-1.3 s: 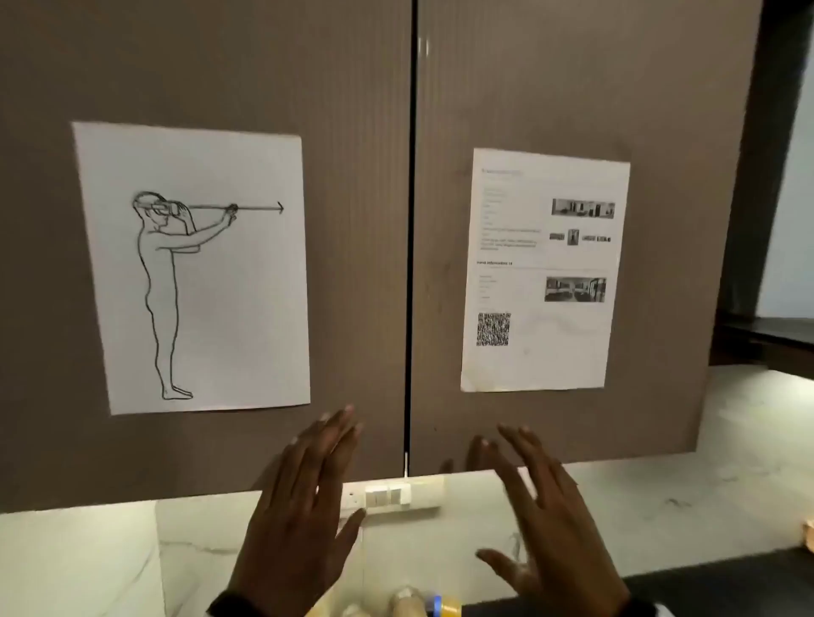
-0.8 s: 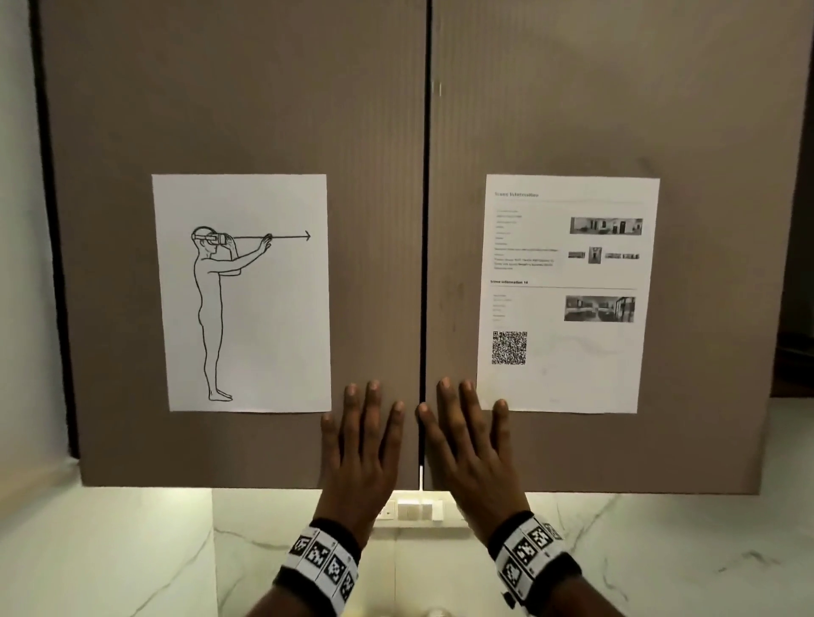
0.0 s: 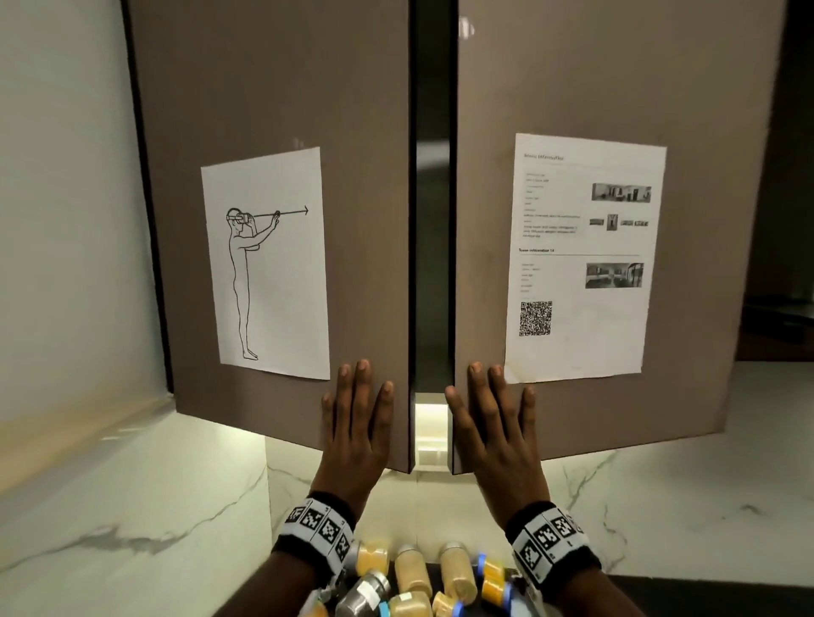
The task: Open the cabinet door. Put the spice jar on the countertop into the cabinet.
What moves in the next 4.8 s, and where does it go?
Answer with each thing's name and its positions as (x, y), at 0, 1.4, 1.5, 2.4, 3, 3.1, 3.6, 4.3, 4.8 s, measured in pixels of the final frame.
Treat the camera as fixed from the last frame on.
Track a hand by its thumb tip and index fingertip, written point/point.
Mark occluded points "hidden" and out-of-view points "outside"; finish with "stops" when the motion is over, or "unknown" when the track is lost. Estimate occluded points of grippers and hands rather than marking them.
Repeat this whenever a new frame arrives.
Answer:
brown cabinet door with figure drawing: (280, 223) (54, 128) (50, 133) (141, 391) stops
brown cabinet door with printed QR sheet: (604, 226) outside outside (663, 439) (663, 439) (663, 439) hidden hidden hidden
left hand: (361, 417)/(378, 379) outside outside outside outside outside outside outside outside
right hand: (486, 433)/(458, 384) outside outside outside outside outside outside outside outside

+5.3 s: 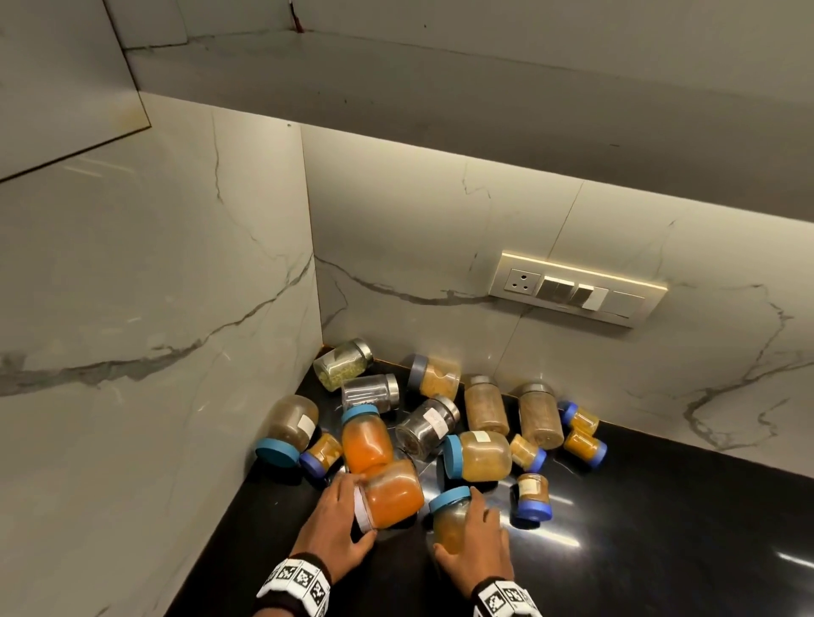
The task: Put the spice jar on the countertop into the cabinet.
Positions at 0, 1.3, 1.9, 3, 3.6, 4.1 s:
white-lidded jar of orange spice: (388, 496) hidden outside outside outside hidden
blue-lidded jar of yellow spice: (454, 519) hidden outside outside outside outside

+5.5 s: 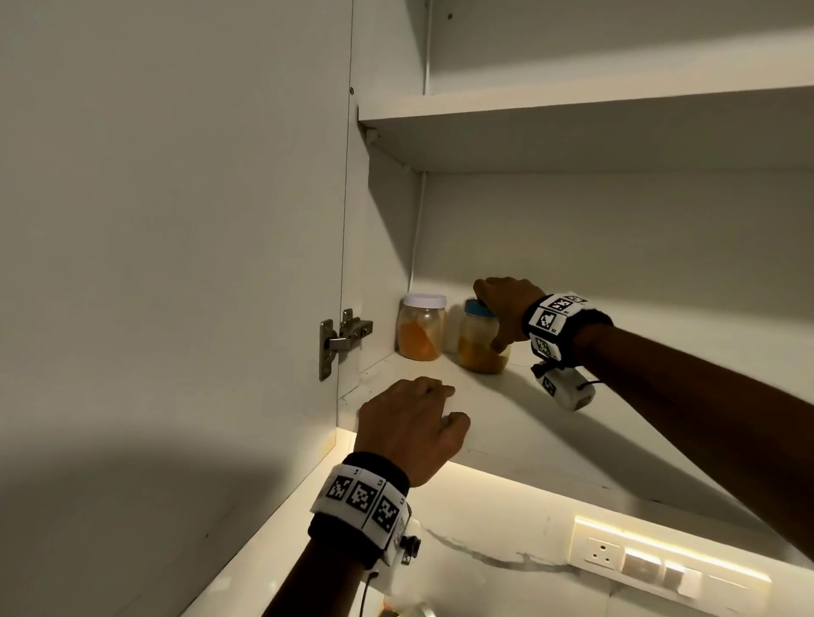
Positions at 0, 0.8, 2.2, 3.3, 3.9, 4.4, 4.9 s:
blue-lidded jar of orange spice: hidden outside outside outside outside outside (611, 445)
left hand: (455, 410)/(454, 384) (464, 414)/(462, 404) outside outside outside outside (663, 462)/(590, 335)
right hand: (492, 352)/(488, 305) (481, 381)/(489, 322) outside outside outside outside outside

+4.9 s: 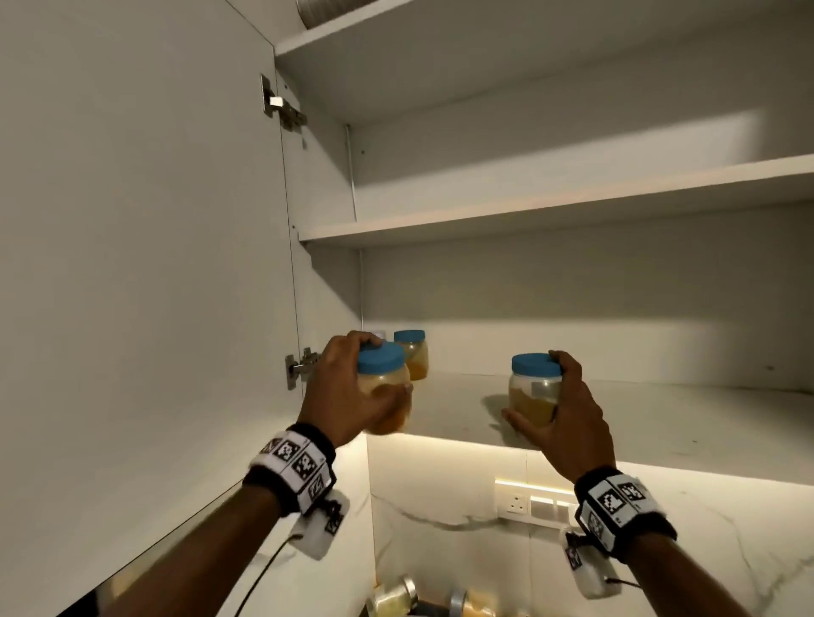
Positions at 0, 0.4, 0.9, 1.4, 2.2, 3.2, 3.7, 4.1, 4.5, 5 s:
blue-lidded jar of orange spice: (384, 388) (376, 378) (372, 376) (365, 369) (348, 360) stops
blue-lidded jar of tan spice: (535, 393) (537, 391) (537, 391) (537, 389) (537, 388) (428, 374) (389, 365) (387, 372) stops
left hand: (407, 393)/(379, 345) (396, 379)/(374, 342) (375, 376)/(373, 337) (369, 370)/(368, 336) (393, 384)/(401, 360) (364, 400)/(373, 395) stops
right hand: (503, 412)/(552, 355) (505, 408)/(554, 359) (505, 405)/(553, 359) (504, 408)/(553, 359) (500, 417)/(547, 355) (431, 384)/(428, 347) (389, 369)/(387, 336) (380, 361)/(389, 329) unknown

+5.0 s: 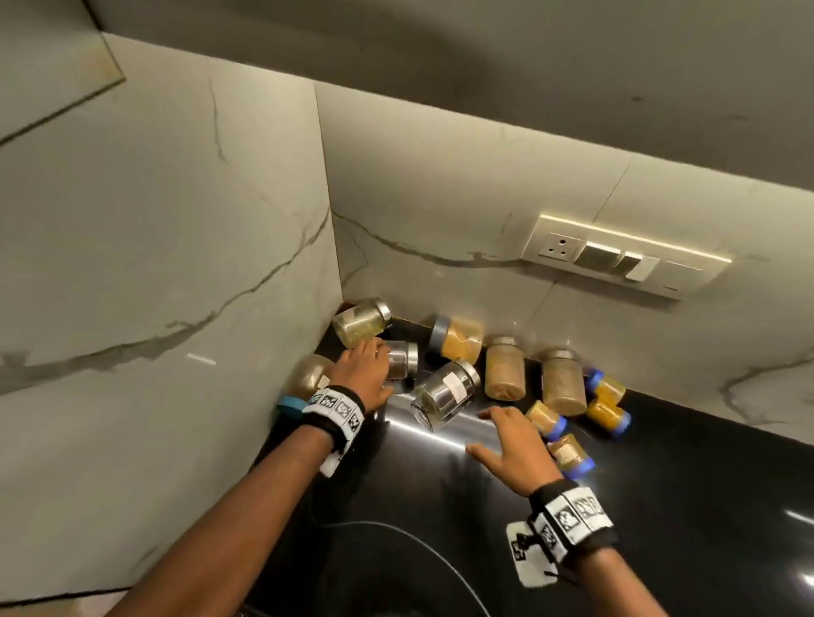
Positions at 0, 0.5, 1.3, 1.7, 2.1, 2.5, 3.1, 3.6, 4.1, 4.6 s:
blue-lidded labelled jar of brown spice: (305, 385) (320, 380) (316, 392) (304, 394) (325, 385) (335, 388) hidden outside outside outside
steel-lidded clear jar with dark spice: (398, 360) (398, 360) (381, 361) (373, 349) (433, 366) (555, 437) hidden hidden hidden hidden
left hand: (392, 389)/(387, 348) (332, 368)/(318, 335) (324, 419)/(281, 369) (325, 411)/(284, 363) (328, 391)/(297, 351) (366, 435)/(301, 336) unknown
right hand: (466, 448)/(477, 418) (442, 416)/(451, 374) (397, 382)/(402, 339) (379, 374)/(395, 330) (434, 377)/(457, 331) (585, 435)/(606, 327) unknown

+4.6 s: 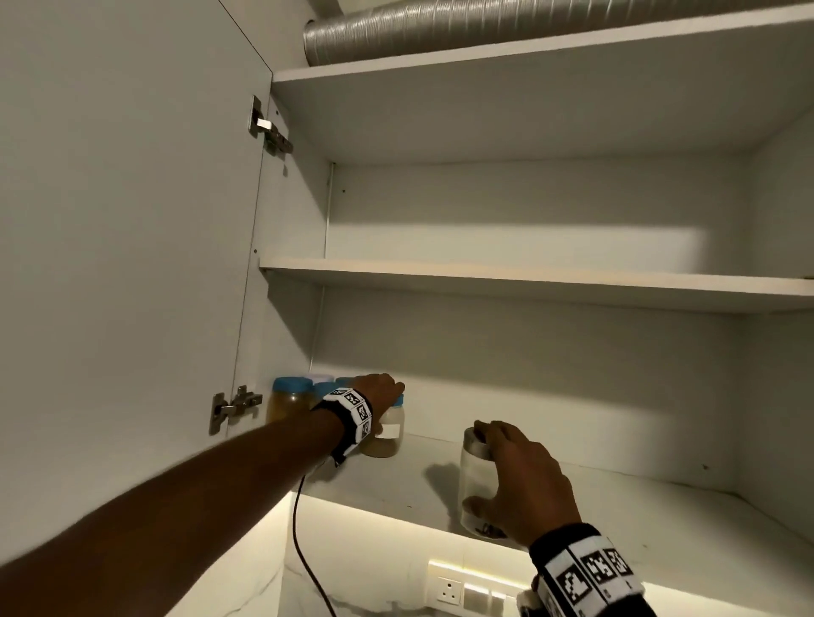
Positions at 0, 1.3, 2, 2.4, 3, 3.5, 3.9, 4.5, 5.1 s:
steel-lidded clear jar with dark spice: (486, 482) (480, 452) (465, 427) (464, 423) (460, 438) stops
left hand: (374, 429)/(389, 393) (396, 465)/(387, 455) (368, 475)/(381, 466) (369, 473)/(382, 468) outside outside outside outside outside
right hand: (464, 506)/(474, 430) (476, 456)/(474, 403) (467, 432)/(470, 400) (464, 432)/(466, 382) outside outside outside outside outside

